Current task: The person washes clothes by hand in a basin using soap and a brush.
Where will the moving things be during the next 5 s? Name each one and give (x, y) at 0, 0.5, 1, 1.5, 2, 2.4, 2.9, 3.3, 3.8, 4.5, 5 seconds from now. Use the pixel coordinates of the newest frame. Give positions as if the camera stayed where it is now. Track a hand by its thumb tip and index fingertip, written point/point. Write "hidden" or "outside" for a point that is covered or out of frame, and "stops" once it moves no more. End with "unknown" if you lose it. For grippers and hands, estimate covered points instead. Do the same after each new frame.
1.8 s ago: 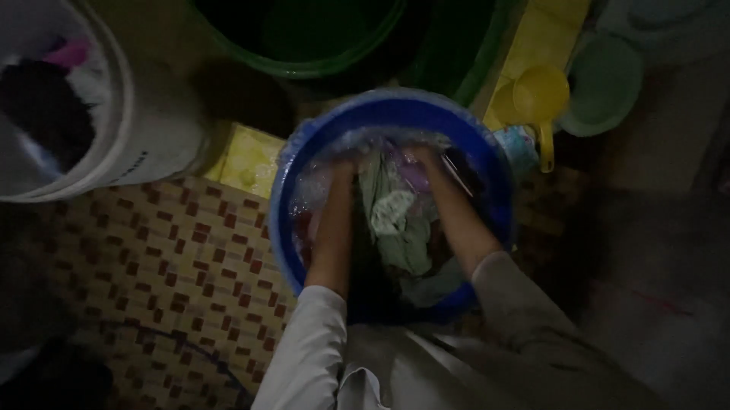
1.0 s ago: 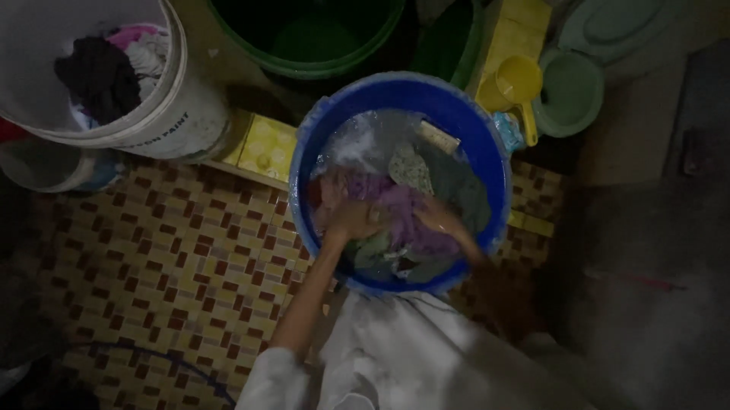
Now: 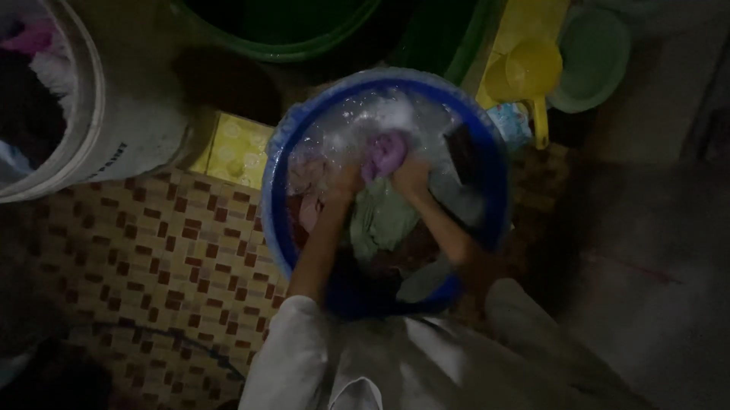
purple garment: (384, 155) (366, 141) stops
light green garment: (381, 219) (371, 185) (369, 175) (349, 177) (332, 223) (306, 177) (319, 130) (308, 126) (303, 298) stops
reddish-brown garment: (413, 251) (413, 251) (413, 251) (369, 259) (340, 336) (316, 232) (355, 149) (324, 142) (363, 311) stops
dark gray-green garment: (447, 233) (447, 233) (447, 233) (447, 233) (447, 233) (447, 233) (447, 233) (447, 233) (429, 224) (448, 229) (455, 219)
black garment: (371, 287) (371, 287) (371, 287) (371, 287) (371, 287) (371, 287) (371, 287) (371, 287) (377, 265) (361, 271) (359, 260)
left hand: (365, 185)/(361, 157) (365, 196)/(370, 157) (377, 194)/(368, 182) (367, 191)/(352, 197) (368, 166)/(360, 151) (363, 179)/(349, 128) (370, 182)/(374, 147) (362, 175)/(371, 144) (373, 254)/(369, 232) (338, 208)/(342, 192) (339, 238)/(332, 223)
right hand: (382, 184)/(383, 147) (395, 209)/(396, 158) (401, 180)/(400, 172) (389, 186)/(386, 187) (401, 168)/(417, 141) (390, 136)/(405, 105) (377, 156)/(407, 125) (375, 153)/(400, 111) (397, 225)/(393, 208) (461, 185)/(460, 183) (377, 235)/(381, 219)

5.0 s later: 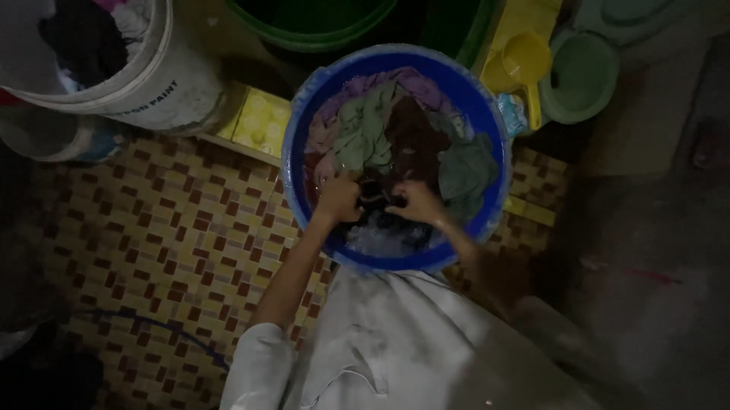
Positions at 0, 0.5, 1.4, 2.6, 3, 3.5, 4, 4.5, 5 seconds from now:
black garment: (379, 211) (374, 223) (388, 195) (382, 202) (392, 211) (388, 214) (384, 206) (383, 203) (378, 194)
dark maroon underwear with pale trim: (382, 196) (383, 204) (427, 130) (413, 166) (405, 183) (405, 187) (449, 197) (434, 187) (441, 198)
left hand: (356, 208)/(351, 194) (350, 215)/(348, 209) (392, 122)/(382, 116) (364, 178)/(353, 180) (380, 203)/(385, 174) (379, 185)/(375, 177) (347, 171)/(341, 164) (403, 184)/(406, 171) (340, 159)/(340, 149)
right hand: (391, 207)/(396, 194) (406, 219)/(400, 212) (464, 119)/(476, 102) (394, 183)/(388, 180) (410, 189)/(417, 198) (407, 180)/(411, 183) (469, 183)/(470, 188) (444, 181)/(452, 188) (460, 191)/(468, 201)

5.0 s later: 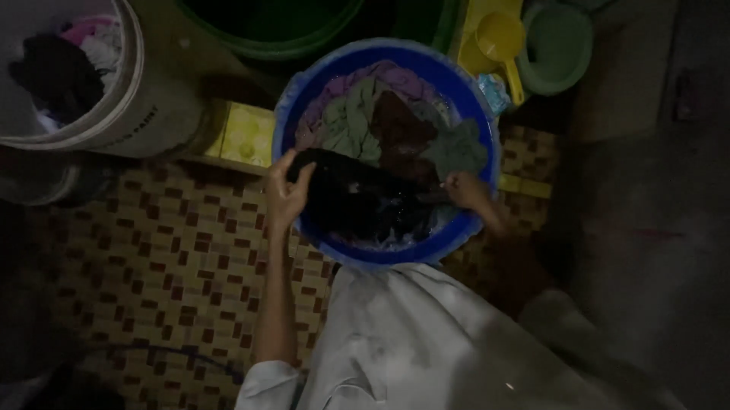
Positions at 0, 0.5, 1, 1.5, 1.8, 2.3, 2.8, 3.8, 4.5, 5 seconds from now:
black garment: (356, 199) (347, 206) (358, 205) (348, 206) (326, 200) stops
dark maroon underwear with pale trim: (428, 191) (457, 177) (410, 182) (422, 182) (416, 164) (411, 173) (397, 167) (409, 172) (373, 176) (374, 186)
left hand: (316, 168)/(315, 158) (413, 194)/(406, 169) (368, 159)/(362, 154) (359, 169)/(348, 154) (396, 214)/(385, 191) (385, 184)/(378, 171) (360, 165)/(348, 179) (364, 171)/(336, 164) (361, 201)/(339, 168) (345, 175)/(321, 152)
right hand: (446, 182)/(455, 192) (456, 145)/(464, 157) (424, 184)/(423, 184) (453, 167)/(452, 159) (451, 148)/(446, 145) (447, 152)/(446, 151) (440, 174)/(441, 162) (465, 157)/(486, 165) (394, 183)/(402, 173) (378, 226)/(374, 219)

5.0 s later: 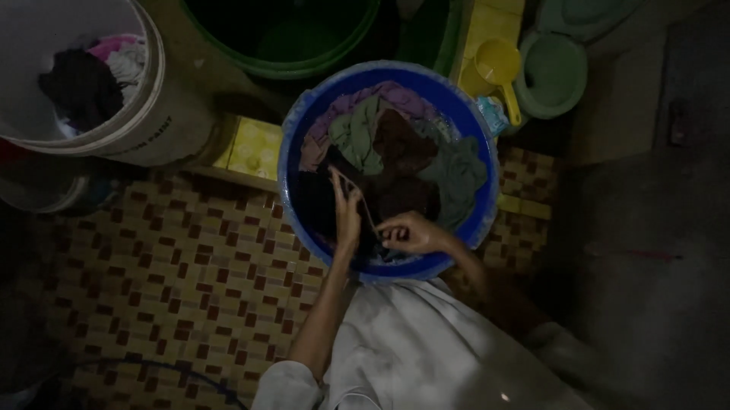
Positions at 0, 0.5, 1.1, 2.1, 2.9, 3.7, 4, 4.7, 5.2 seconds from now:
dark maroon underwear with pale trim: (382, 199) (374, 189) (397, 167) (396, 211) (417, 180) (368, 186) (360, 187) (400, 210) (410, 218)
left hand: (355, 188)/(331, 167) (320, 179)/(351, 154) (316, 165)/(315, 119) (376, 204)/(370, 188) (363, 173)/(342, 187) (398, 213)/(389, 214) (403, 205)/(391, 199) (403, 245)/(396, 240) (390, 227)/(389, 224)
right hand: (386, 238)/(382, 232) (389, 216)/(383, 187) (460, 164)/(479, 172) (399, 191)/(389, 175) (473, 155)/(481, 162) (402, 192)/(411, 175) (403, 205)/(410, 208) (398, 251)/(402, 246) (406, 228)/(405, 232)

